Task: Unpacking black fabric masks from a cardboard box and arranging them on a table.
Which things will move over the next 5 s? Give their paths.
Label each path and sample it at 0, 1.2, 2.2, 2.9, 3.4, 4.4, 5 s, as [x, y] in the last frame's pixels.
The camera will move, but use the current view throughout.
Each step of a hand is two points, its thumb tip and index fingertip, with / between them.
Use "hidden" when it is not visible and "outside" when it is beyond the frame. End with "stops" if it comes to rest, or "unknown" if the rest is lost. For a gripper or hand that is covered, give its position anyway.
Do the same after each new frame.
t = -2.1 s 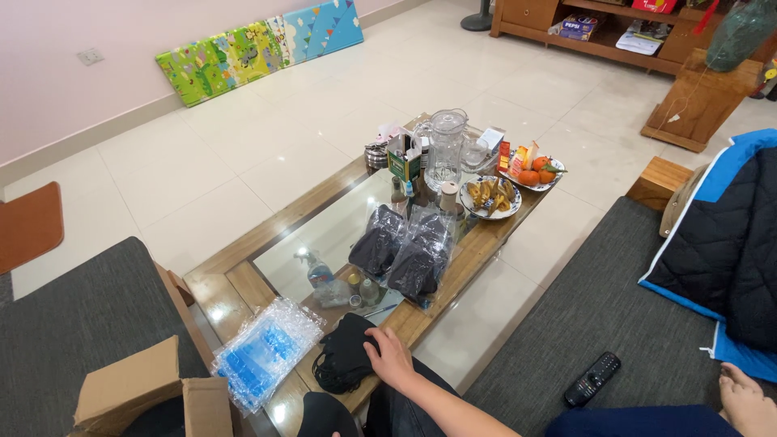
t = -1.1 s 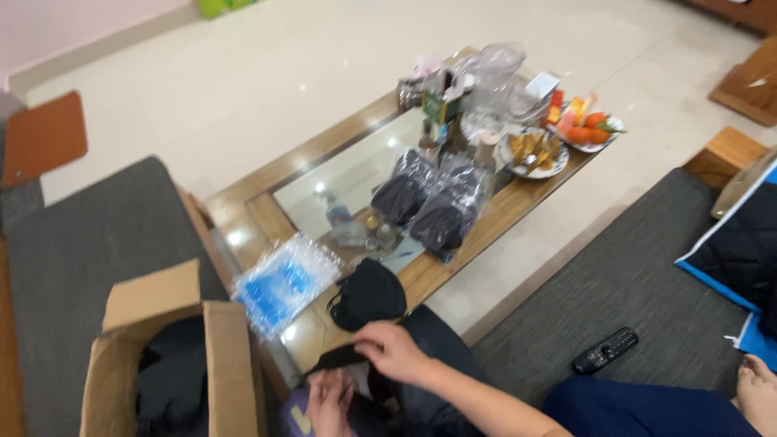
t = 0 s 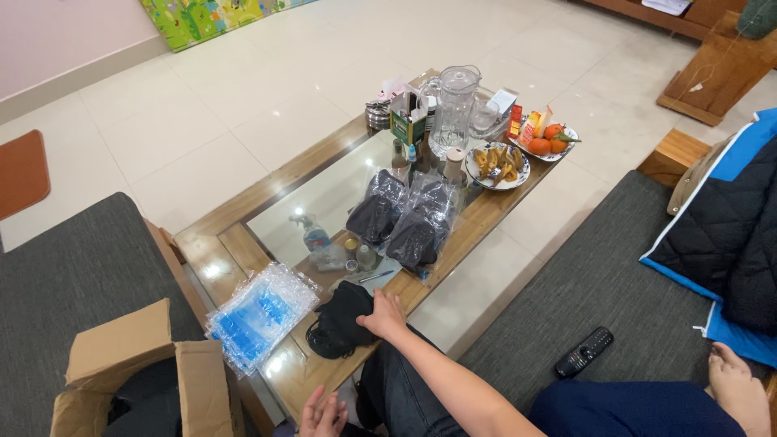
stack of black fabric masks: [341, 320] [336, 325] [339, 328] [341, 326] [338, 347] [334, 349] [353, 310]
left hand: [332, 396]/[321, 387] [334, 346]/[323, 310] [326, 354]/[328, 314] [330, 353]/[327, 313] [319, 341]/[304, 336] [311, 345]/[319, 337] [298, 328]/[272, 313]
right hand: [356, 318]/[376, 287] [349, 338]/[341, 315] [352, 336]/[343, 317] [351, 336]/[344, 319] [347, 353]/[343, 339] [336, 356]/[335, 339] [353, 317]/[360, 302]

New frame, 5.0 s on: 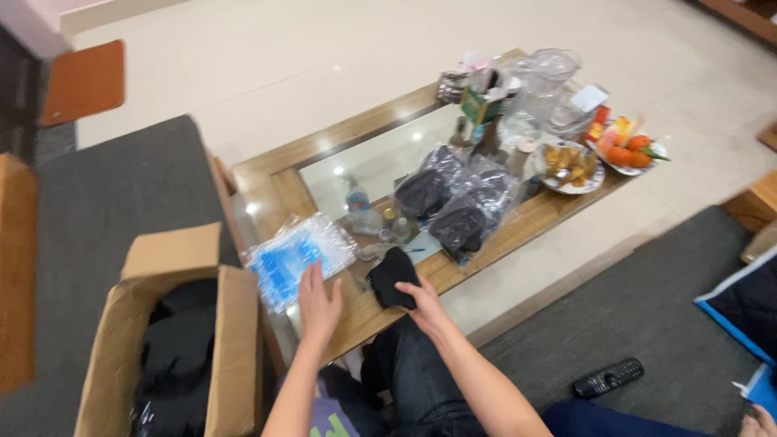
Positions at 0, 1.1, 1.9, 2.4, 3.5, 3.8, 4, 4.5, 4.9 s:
stack of black fabric masks: [393, 278] [395, 275] [384, 283] [379, 294] [369, 304] [372, 301] [371, 295] [377, 288] [373, 310]
clear plastic bag with blue strip: [303, 257] [310, 256] [330, 285] [330, 278] [328, 276] [337, 276] [347, 278] [359, 279] [355, 299]
left hand: [340, 281]/[319, 260] [322, 278]/[316, 261] [354, 302]/[355, 294] [339, 301]/[343, 286] [343, 293]/[342, 289] [354, 295]/[354, 291] [361, 299]/[361, 296] [375, 309]/[371, 288] [356, 310]/[349, 296]
right hand: [392, 284]/[401, 272] [398, 282]/[403, 268] [388, 289]/[393, 270] [382, 298]/[383, 284] [374, 306]/[374, 288] [374, 303]/[372, 284] [376, 302]/[372, 279] [377, 286]/[375, 276] [376, 299]/[373, 290]

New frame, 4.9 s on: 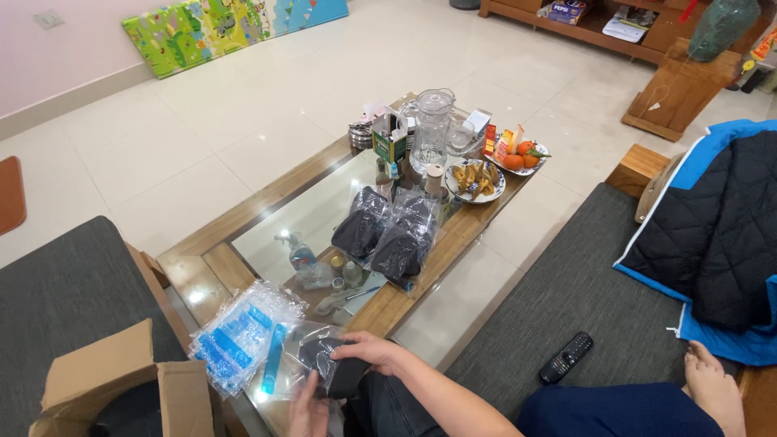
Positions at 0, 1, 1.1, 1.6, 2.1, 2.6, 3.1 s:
stack of black fabric masks: [333, 365] [333, 371] [328, 378] [326, 382] [325, 352] [328, 330] [342, 296]
clear plastic bag with blue strip: [310, 361] [324, 375] [322, 379] [323, 382] [322, 352] [324, 331] [338, 296]
left hand: [315, 372]/[306, 360] [287, 400]/[300, 376] [317, 404]/[308, 383] [311, 382]/[325, 369] [303, 374]/[313, 355] [312, 350]/[301, 328] [297, 357]/[285, 344]
right hand: [331, 353]/[327, 345] [346, 352]/[335, 336] [341, 361]/[331, 343] [334, 342]/[334, 327] [334, 353]/[334, 323] [332, 342]/[326, 315] [354, 296]/[354, 279]

